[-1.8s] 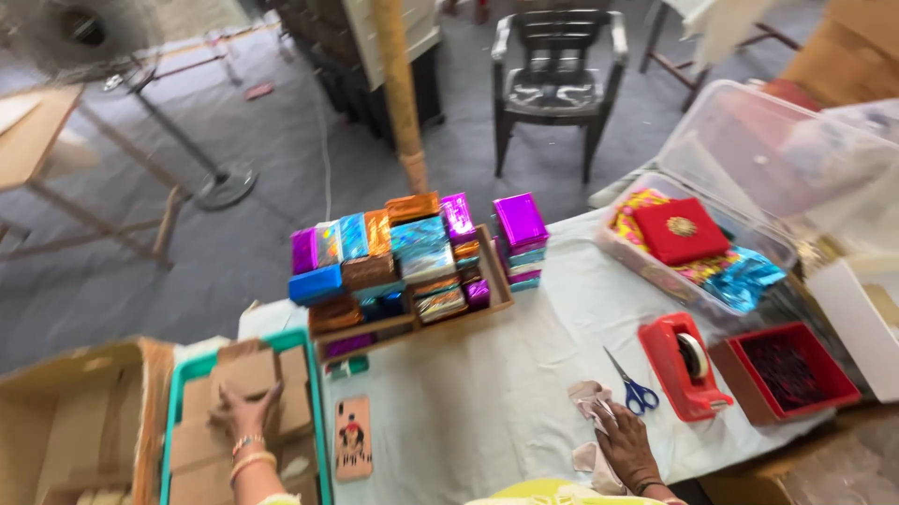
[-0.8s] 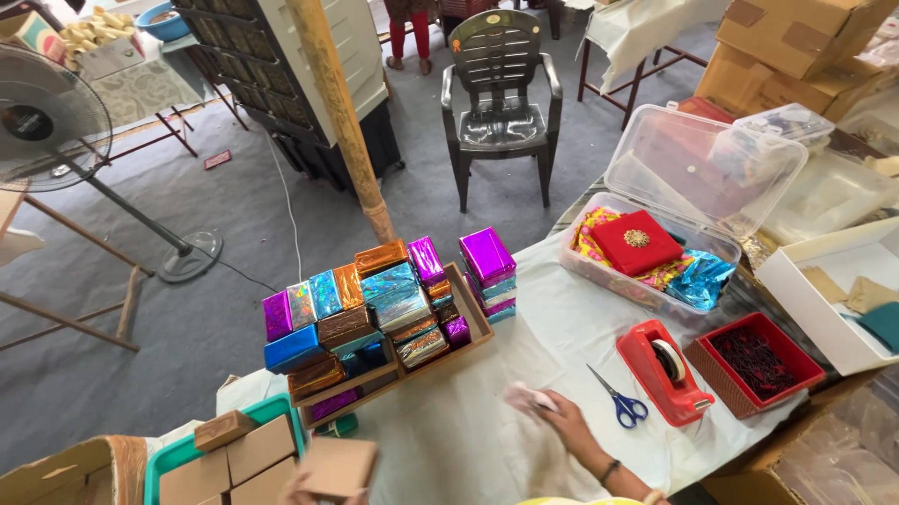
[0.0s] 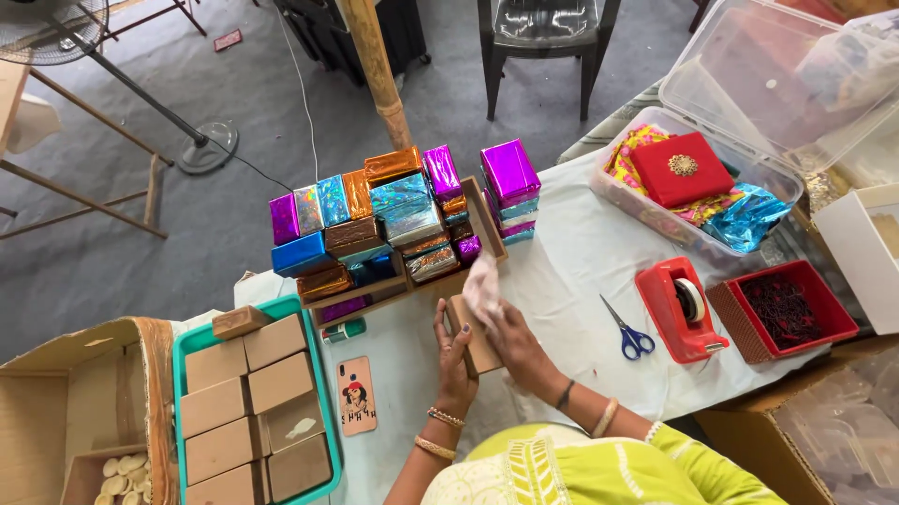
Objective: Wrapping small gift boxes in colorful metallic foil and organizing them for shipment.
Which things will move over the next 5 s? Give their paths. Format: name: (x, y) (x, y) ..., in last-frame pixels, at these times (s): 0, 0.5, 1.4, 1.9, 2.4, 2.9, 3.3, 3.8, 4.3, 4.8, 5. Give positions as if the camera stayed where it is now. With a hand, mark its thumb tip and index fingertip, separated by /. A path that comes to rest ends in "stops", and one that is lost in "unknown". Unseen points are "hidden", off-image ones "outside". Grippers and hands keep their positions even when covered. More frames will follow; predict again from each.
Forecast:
small brown hinged box: (478, 337) (490, 337) (456, 322) (493, 352) (505, 334) (477, 322) (508, 338) (528, 358) (532, 327) (534, 339) (537, 337)
pale pink wiping cloth: (483, 290) (532, 352) (482, 341) (466, 318) (523, 376) (518, 386) (564, 374) stops
left hand: (465, 331)/(442, 300) (473, 331)/(463, 298) (439, 314)/(454, 290) (474, 331)/(489, 311) (467, 316)/(479, 294) (450, 314)/(459, 306) (485, 322)/(490, 319) (511, 381)/(524, 320) (537, 352)/(508, 305) (540, 364)/(516, 323) (544, 366)/(518, 322)
right hand: (488, 334)/(482, 307) (478, 280)/(470, 274) (501, 347)/(491, 328) (472, 337)/(459, 306) (535, 307)/(510, 305) (516, 354)/(513, 364) (540, 337)/(536, 326) (535, 321)/(509, 328) (543, 349)/(533, 304) (543, 358)/(532, 313) (546, 359)/(534, 309)

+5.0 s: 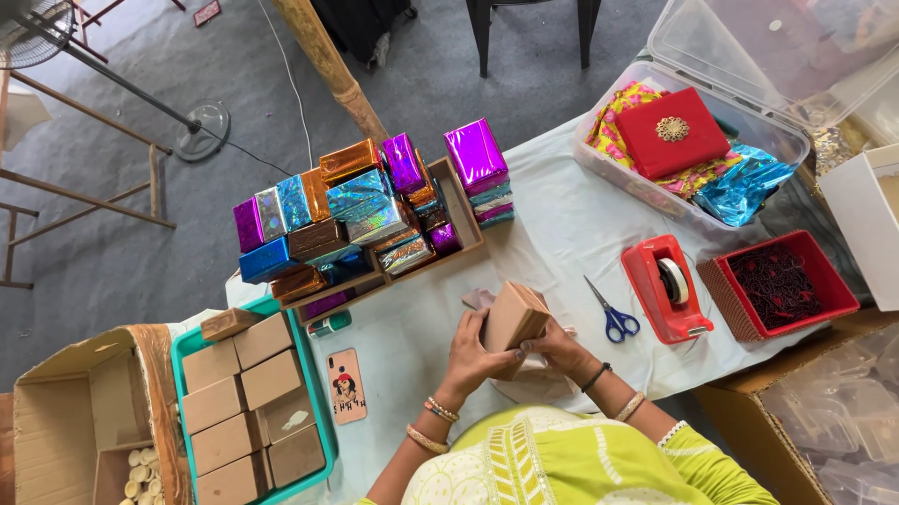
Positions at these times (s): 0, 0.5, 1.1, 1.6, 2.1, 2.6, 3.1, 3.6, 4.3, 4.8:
small brown hinged box: (513, 324) (513, 337) (483, 315) (508, 317) (500, 319) (481, 314) (469, 304) stops
pale pink wiping cloth: (528, 366) (528, 366) (529, 355) (486, 274) (512, 288) (539, 300) (565, 309) (566, 309) (581, 313) (581, 313)
left hand: (518, 355)/(493, 310) (471, 328)/(488, 325) (451, 318)/(462, 305) (481, 312)/(486, 295) (487, 317)/(478, 295) (467, 309)/(459, 289) (454, 297)/(450, 282) (444, 318)/(423, 296) (467, 362)/(466, 349) (521, 320)/(524, 313)
right hand: (521, 348)/(512, 294) (554, 351)/(521, 320) (540, 363)/(527, 339) (496, 318)/(488, 304) (510, 325)/(500, 307) (561, 318)/(557, 307) (575, 364)/(563, 332) (575, 376)/(565, 334) (654, 317)/(650, 308) (769, 287)/(781, 275)

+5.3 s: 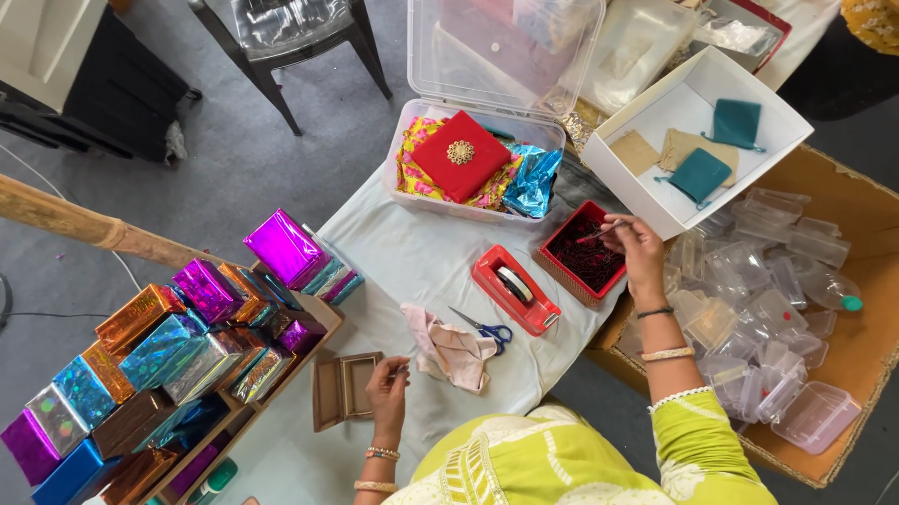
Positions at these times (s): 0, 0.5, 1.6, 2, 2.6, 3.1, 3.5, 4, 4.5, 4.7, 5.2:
dark red bead string: (597, 234) (530, 290) (588, 268) (597, 261) (516, 328) (495, 295) (471, 319) (501, 312) (528, 310) (542, 309) (564, 310)
left hand: (405, 367)/(407, 361) (491, 339)/(484, 311) (506, 362)/(511, 357) (484, 355)/(488, 349) (533, 339)/(527, 307) (458, 326)/(463, 324) (453, 315)/(465, 297) (499, 320)/(501, 316) (522, 292)/(515, 287) (493, 243)/(488, 232) (454, 172)/(410, 167)
right hand: (619, 224)/(609, 219) (525, 294)/(527, 292) (596, 258)/(590, 254) (598, 254)/(600, 249) (524, 326)/(520, 310) (541, 269)/(539, 254) (495, 331)/(483, 324) (499, 295)/(477, 295) (529, 285)/(517, 290) (548, 281)/(545, 299) (565, 288)/(559, 300)

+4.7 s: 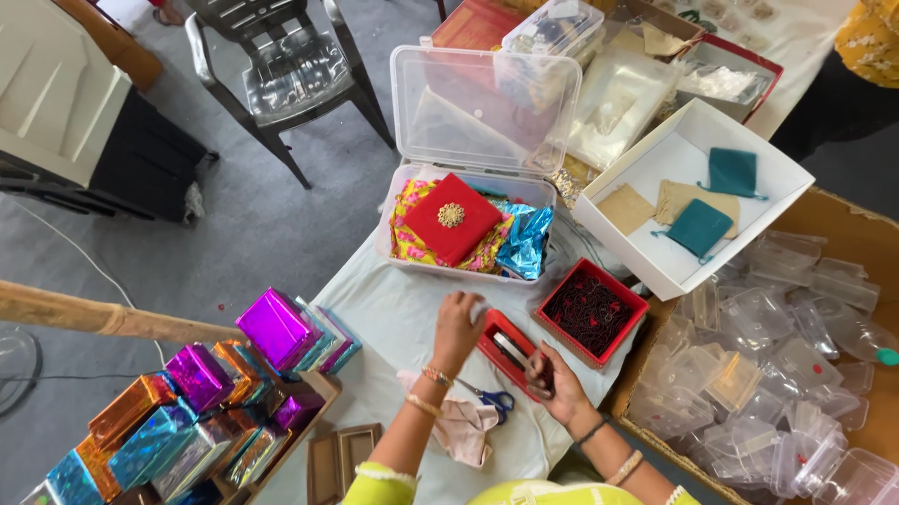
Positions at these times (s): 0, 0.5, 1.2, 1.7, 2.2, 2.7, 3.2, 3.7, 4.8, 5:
dark red bead string: (539, 376) (563, 376) (563, 373) (564, 372) (505, 388) (467, 443) (425, 503) (392, 501) (399, 461) (398, 459)
yellow and pink floral drawstring pouch: hidden hidden (405, 225) (402, 228) (423, 343) (442, 434) (390, 502) outside outside outside
left hand: (484, 311)/(479, 301) (448, 232)/(405, 229) (418, 238)/(404, 238) (381, 225)/(381, 232) (385, 333)/(402, 326) (387, 472)/(389, 466) outside outside outside outside
right hand: (544, 346)/(542, 365) (563, 352)/(558, 364) (563, 348)/(557, 361) (563, 347)/(557, 361) (493, 367)/(485, 369) (436, 433)/(431, 424) (402, 476)/(397, 483) outside/(380, 499) (386, 468)/(391, 465) (386, 473)/(387, 463)

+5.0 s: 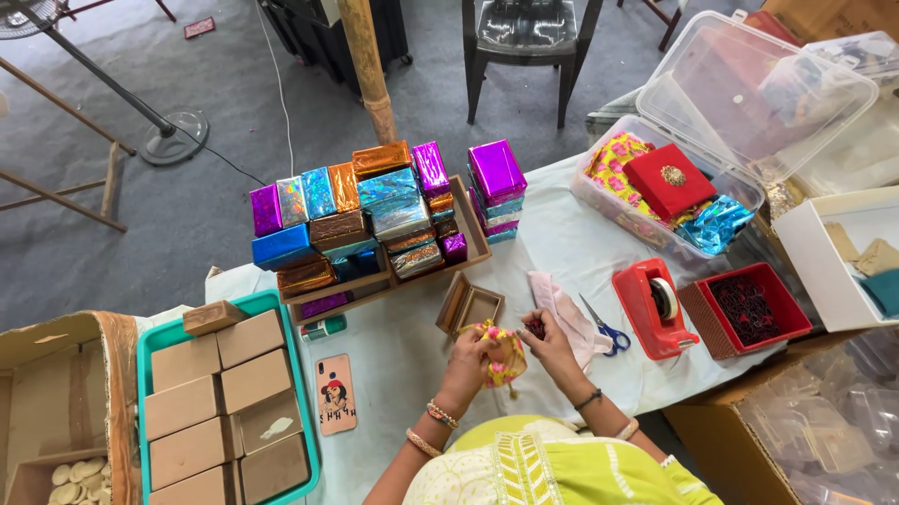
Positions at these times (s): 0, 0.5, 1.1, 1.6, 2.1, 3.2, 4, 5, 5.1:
dark red bead string: (535, 327) (503, 349) hidden hidden hidden hidden hidden hidden hidden
yellow and pink floral drawstring pouch: (500, 355) (470, 346) (496, 329) (498, 334) (494, 345) (483, 348) (490, 339) (469, 319) (470, 320)
left hand: (490, 354)/(495, 344) (495, 356)/(495, 329) (493, 341)/(481, 312) (481, 351)/(486, 338) (456, 324)/(466, 319) (438, 322)/(449, 323) (487, 372)/(488, 357) (479, 344)/(469, 325) (480, 344)/(468, 324)
right hand: (520, 331)/(522, 325) (504, 342)/(491, 333) (495, 356)/(501, 310) (518, 314)/(508, 310) (524, 318)/(507, 334) (480, 364)/(478, 317) (483, 315)/(481, 321) (473, 311)/(459, 300) (470, 309)/(461, 305)

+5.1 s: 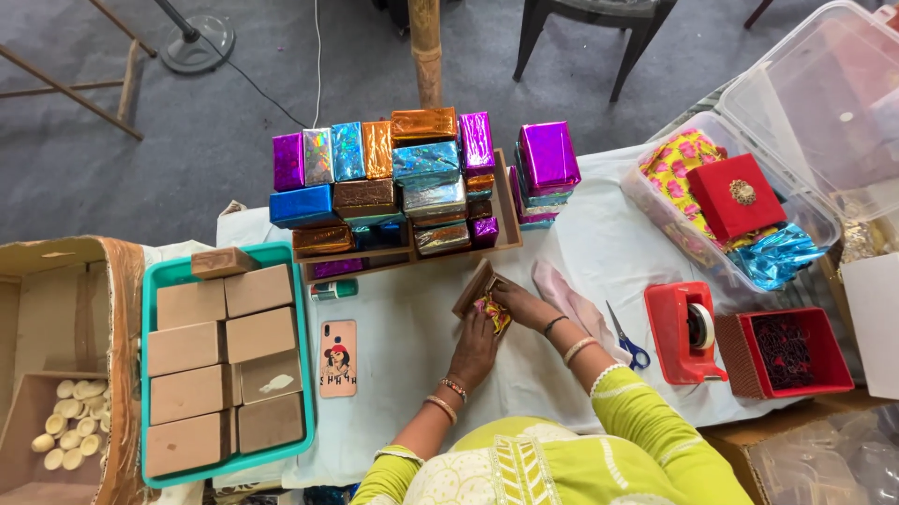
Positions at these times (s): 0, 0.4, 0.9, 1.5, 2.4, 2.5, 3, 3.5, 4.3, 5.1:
left hand: (501, 340)/(492, 317) (517, 348)/(503, 318) (513, 353)/(503, 317) (509, 356)/(499, 318) (504, 356)/(500, 319) (504, 356)/(500, 319) (502, 358)/(498, 319) (490, 312)/(467, 290) (511, 328)/(502, 294) (441, 348)/(432, 317)
right hand: (497, 302)/(487, 295) (499, 294)/(488, 277) (488, 291)/(488, 279) (504, 304)/(496, 294) (502, 284)/(507, 280) (503, 290)/(505, 282) (510, 294)/(508, 283) (502, 309)/(502, 290) (535, 283)/(519, 284) (528, 325)/(528, 308)

